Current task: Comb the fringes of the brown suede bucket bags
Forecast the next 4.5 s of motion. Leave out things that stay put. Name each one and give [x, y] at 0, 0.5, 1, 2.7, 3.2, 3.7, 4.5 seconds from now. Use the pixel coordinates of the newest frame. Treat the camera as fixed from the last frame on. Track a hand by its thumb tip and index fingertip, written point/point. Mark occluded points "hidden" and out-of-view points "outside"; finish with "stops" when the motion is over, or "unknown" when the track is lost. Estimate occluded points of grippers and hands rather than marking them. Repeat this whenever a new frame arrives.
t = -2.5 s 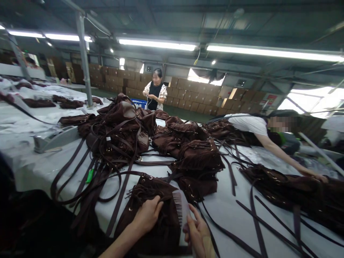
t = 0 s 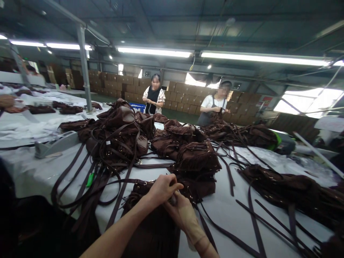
pale lilac wide-tooth comb: [173, 199] [176, 204] [175, 212] hidden [159, 196] [165, 208] [176, 232]
brown suede fringed bucket bag: [152, 219] [151, 220] [154, 222] [142, 171] [164, 194] [155, 173] [156, 179]
left hand: [181, 180]/[175, 185] [173, 209]/[175, 204] [178, 169]/[176, 174] [141, 160]/[139, 162] [160, 163]/[158, 164] [155, 158]/[153, 160] [155, 159]/[154, 162]
right hand: [162, 198]/[166, 193] [177, 210]/[168, 199] [173, 222]/[177, 208] unknown

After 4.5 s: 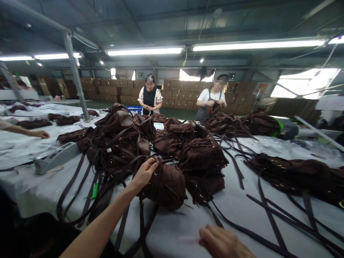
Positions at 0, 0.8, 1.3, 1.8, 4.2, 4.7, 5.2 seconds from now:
pale lilac wide-tooth comb: [191, 239] [174, 237] [179, 209] [186, 233] [204, 238] [201, 219] hidden
brown suede fringed bucket bag: [163, 184] [173, 204] [172, 212] [171, 205] [163, 198] [162, 200] [147, 211]
left hand: [159, 163]/[158, 166] [171, 172]/[170, 177] [181, 219]/[184, 211] [172, 199]/[169, 210] [184, 218]/[174, 203] [173, 215]/[176, 214] [174, 207]/[178, 202]
right hand: [201, 241]/[202, 244] [181, 236]/[185, 242] [184, 202]/[181, 214] [194, 234]/[195, 246] [209, 243]/[208, 251] [209, 225]/[206, 215] unknown

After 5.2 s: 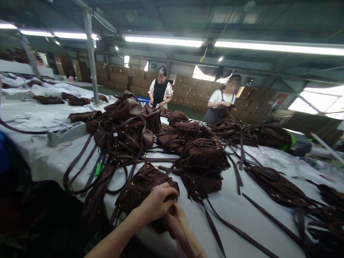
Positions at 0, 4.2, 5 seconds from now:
brown suede fringed bucket bag: [146, 193] [154, 193] [160, 202]
left hand: [172, 196]/[177, 192] [176, 194]/[177, 203] [150, 187]/[150, 187]

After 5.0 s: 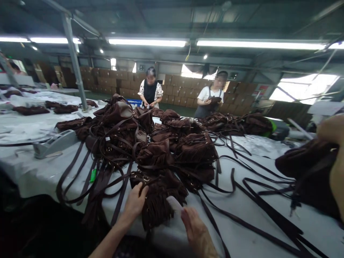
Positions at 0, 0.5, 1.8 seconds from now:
pale lilac wide-tooth comb: [175, 205] [174, 191] [185, 205]
brown suede fringed bucket bag: [157, 197] [172, 190] [133, 180]
left hand: [147, 185]/[147, 185] [161, 157]/[164, 154] [131, 149]/[129, 149]
right hand: [185, 212]/[181, 213] [177, 190]/[178, 188] [188, 209]/[197, 209]

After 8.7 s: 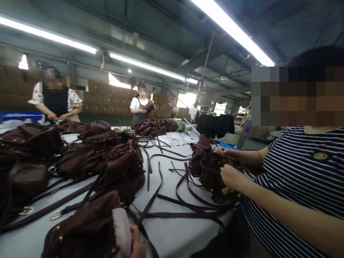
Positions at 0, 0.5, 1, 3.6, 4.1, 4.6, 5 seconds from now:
pale lilac wide-tooth comb: [122, 231] [133, 207] [138, 207] [113, 216] [97, 229] [88, 257] [89, 228]
brown suede fringed bucket bag: [86, 231] [95, 231] outside [83, 254] outside [70, 246] [80, 250]
right hand: [116, 241]/[126, 221] [125, 215]/[130, 206] [128, 216]/[134, 217] [126, 218]/[130, 221] [111, 224]/[115, 227] outside [97, 227]/[100, 242]

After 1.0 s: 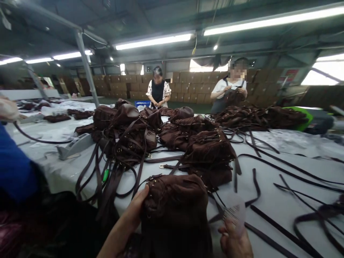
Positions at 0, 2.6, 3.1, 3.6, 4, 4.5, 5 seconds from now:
pale lilac wide-tooth comb: [234, 214] [233, 212] [203, 207] [212, 230] [198, 201] [192, 210] [207, 225]
brown suede fringed bucket bag: [176, 215] [200, 221] [190, 214] [193, 207] [190, 212] [184, 201] [180, 193]
left hand: [150, 181]/[159, 185] [175, 204]/[192, 180] [185, 199]/[200, 184] [187, 173]/[187, 155] [170, 179]/[171, 167] unknown
right hand: [223, 214]/[226, 219] [255, 229]/[255, 234] [218, 213]/[219, 219] [229, 247]/[215, 249] [207, 206]/[206, 219] [198, 210]/[194, 224] [216, 243]/outside

